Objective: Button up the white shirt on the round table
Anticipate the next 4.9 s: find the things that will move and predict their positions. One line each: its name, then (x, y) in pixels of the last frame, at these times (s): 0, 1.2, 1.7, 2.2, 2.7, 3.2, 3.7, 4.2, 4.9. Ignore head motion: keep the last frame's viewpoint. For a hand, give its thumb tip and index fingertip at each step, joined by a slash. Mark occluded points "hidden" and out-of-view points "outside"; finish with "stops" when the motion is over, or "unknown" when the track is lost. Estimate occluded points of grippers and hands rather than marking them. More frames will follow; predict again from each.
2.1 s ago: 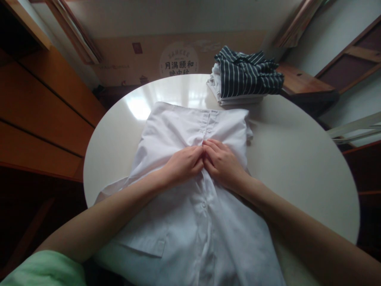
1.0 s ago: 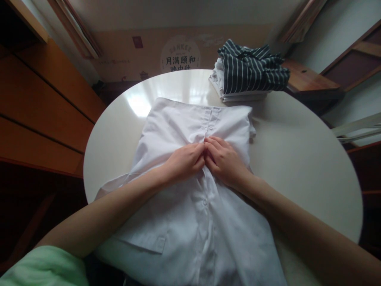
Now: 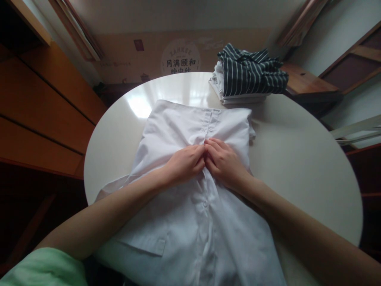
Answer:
left hand: (204, 159)/(206, 158) (204, 159)/(206, 159) (204, 159)/(206, 159) (204, 160)/(206, 159) (205, 159)/(206, 159) (204, 159)/(206, 159) (204, 159)/(206, 159) (198, 152)/(207, 146) (210, 179)/(210, 180)
right hand: (206, 156)/(200, 147) (205, 156)/(200, 147) (206, 156)/(201, 147) (206, 156)/(200, 147) (206, 156)/(200, 147) (206, 157)/(199, 148) (205, 157)/(200, 148) (210, 154)/(204, 151) (217, 142)/(221, 159)

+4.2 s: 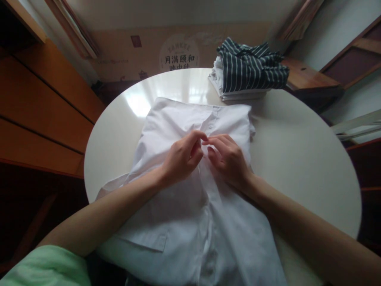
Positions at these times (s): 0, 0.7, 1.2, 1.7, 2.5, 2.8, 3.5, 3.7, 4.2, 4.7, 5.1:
left hand: (198, 149)/(206, 143) (209, 176)/(209, 177) (205, 159)/(206, 162) (204, 155)/(202, 158) stops
right hand: (209, 151)/(203, 148) (216, 139)/(220, 156) (209, 146)/(214, 157) (206, 149)/(214, 158) stops

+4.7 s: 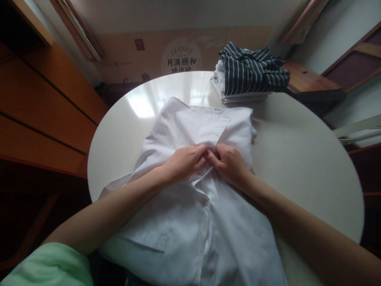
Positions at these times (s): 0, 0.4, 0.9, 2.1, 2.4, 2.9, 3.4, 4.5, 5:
white shirt: (197, 190) (197, 190) (197, 190) (196, 189) (195, 189) (195, 192) (192, 191) (195, 203) (192, 197)
left hand: (207, 157)/(204, 160) (206, 157)/(204, 160) (207, 157)/(204, 160) (204, 156)/(210, 142) (199, 161)/(204, 159) (183, 137)/(185, 127) (167, 127)/(163, 119) (167, 150)/(159, 135) (188, 150)/(186, 156)
right hand: (208, 152)/(217, 159) (209, 152)/(217, 159) (208, 152)/(215, 160) (218, 141)/(215, 141) (223, 141)/(225, 122) (212, 152)/(205, 148) (212, 151)/(206, 148) (235, 140)/(229, 138) (240, 138)/(244, 122)

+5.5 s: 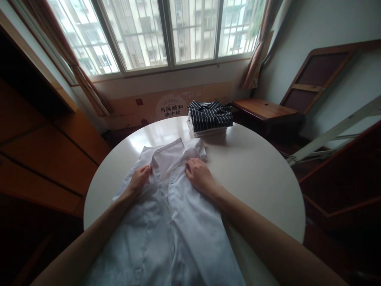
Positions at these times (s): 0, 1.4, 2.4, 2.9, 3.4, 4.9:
white shirt: (167, 216) (172, 209) stops
left hand: (153, 167)/(151, 174) (178, 176)/(178, 175) (177, 177)/(178, 177) stops
right hand: (187, 169)/(185, 167) (183, 176)/(181, 178) stops

